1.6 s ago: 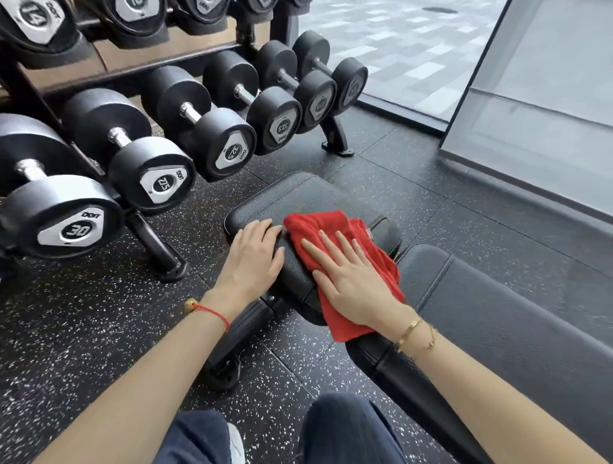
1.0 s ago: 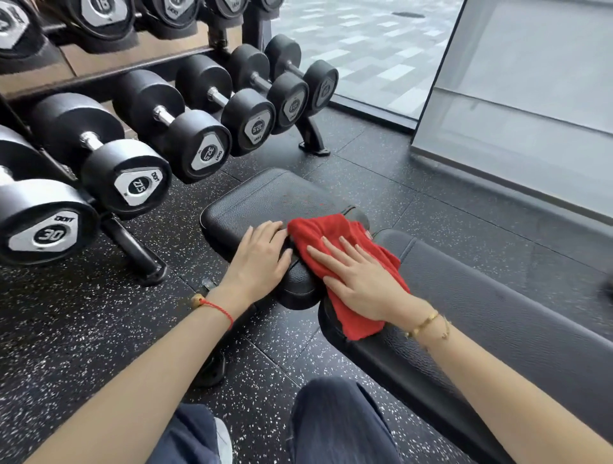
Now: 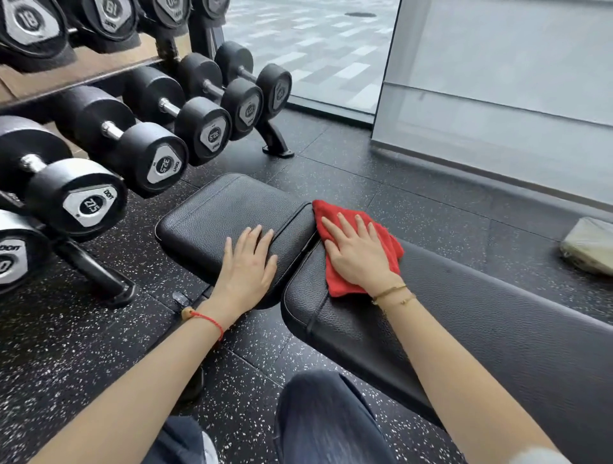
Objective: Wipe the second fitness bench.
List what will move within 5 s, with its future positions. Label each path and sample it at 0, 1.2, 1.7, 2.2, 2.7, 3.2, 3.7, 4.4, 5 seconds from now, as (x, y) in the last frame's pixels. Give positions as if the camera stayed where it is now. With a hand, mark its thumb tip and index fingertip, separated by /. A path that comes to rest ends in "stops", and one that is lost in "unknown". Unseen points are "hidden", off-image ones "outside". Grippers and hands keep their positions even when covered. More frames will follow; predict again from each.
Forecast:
red towel: (355, 247) (381, 284) (450, 330) (455, 337) (494, 318) (538, 365) (514, 336) (565, 357) (530, 326)
left hand: (272, 255)/(267, 228) (301, 261)/(304, 232) (352, 277)/(355, 249) (366, 292)/(364, 260) (370, 294)/(365, 261) (395, 304)/(394, 272) (447, 319)/(445, 288) (451, 326)/(444, 292) (404, 290)/(407, 265)
right hand: (327, 241)/(325, 216) (352, 282)/(347, 250) (415, 321)/(413, 284) (416, 328)/(416, 288) (452, 300)/(459, 265) (494, 348)/(496, 308) (478, 322)/(478, 284) (519, 333)/(528, 297) (491, 302)/(499, 269)

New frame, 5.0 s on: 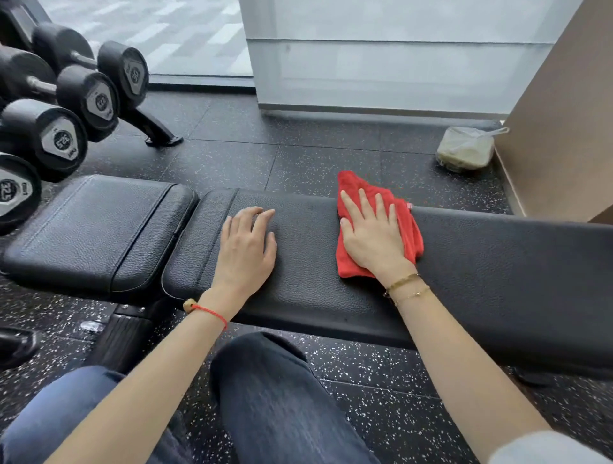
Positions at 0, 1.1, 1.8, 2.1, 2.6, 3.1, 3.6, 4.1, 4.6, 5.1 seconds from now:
red towel: (377, 228) (304, 247) (353, 262) (404, 238) (383, 252) (360, 242) (349, 254) (344, 253) (377, 276) (391, 265)
left hand: (269, 235)/(268, 211) (245, 242)/(239, 220) (250, 243)/(240, 224) (287, 241)/(278, 218) (302, 242)/(297, 218) stops
right hand: (345, 219)/(347, 189) (275, 250)/(267, 217) (324, 264)/(316, 228) (373, 231)/(376, 200) (357, 249)/(352, 216) (327, 242)/(325, 208) (321, 250)/(319, 215) (318, 248)/(316, 217) (344, 267)/(343, 233) (358, 262)/(357, 227)

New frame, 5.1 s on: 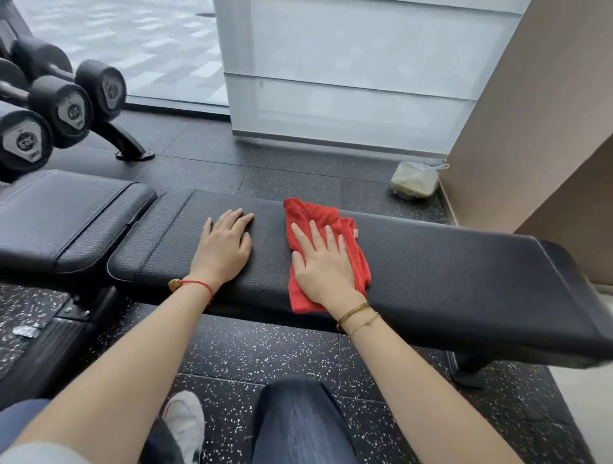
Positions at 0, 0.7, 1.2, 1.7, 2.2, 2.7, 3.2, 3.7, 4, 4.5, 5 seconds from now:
red towel: (326, 254) (352, 256) (359, 257) (364, 239) (431, 256) (438, 278) (478, 263) (485, 261) (478, 267) (478, 268) (483, 262)
left hand: (245, 233)/(249, 212) (279, 233)/(275, 216) (281, 236)/(275, 217) (285, 236)/(282, 217) (285, 238)/(283, 220) (352, 254)/(355, 239) (413, 252)/(408, 240) (417, 250)/(415, 233) stops
right hand: (296, 250)/(298, 220) (325, 249)/(325, 220) (332, 253)/(331, 223) (336, 228)/(337, 203) (402, 245)/(404, 220) (410, 268)/(409, 238) (458, 252)/(459, 229) (461, 246)/(462, 223) (487, 238)/(495, 223) (480, 253)/(494, 256) (486, 245)/(501, 249)

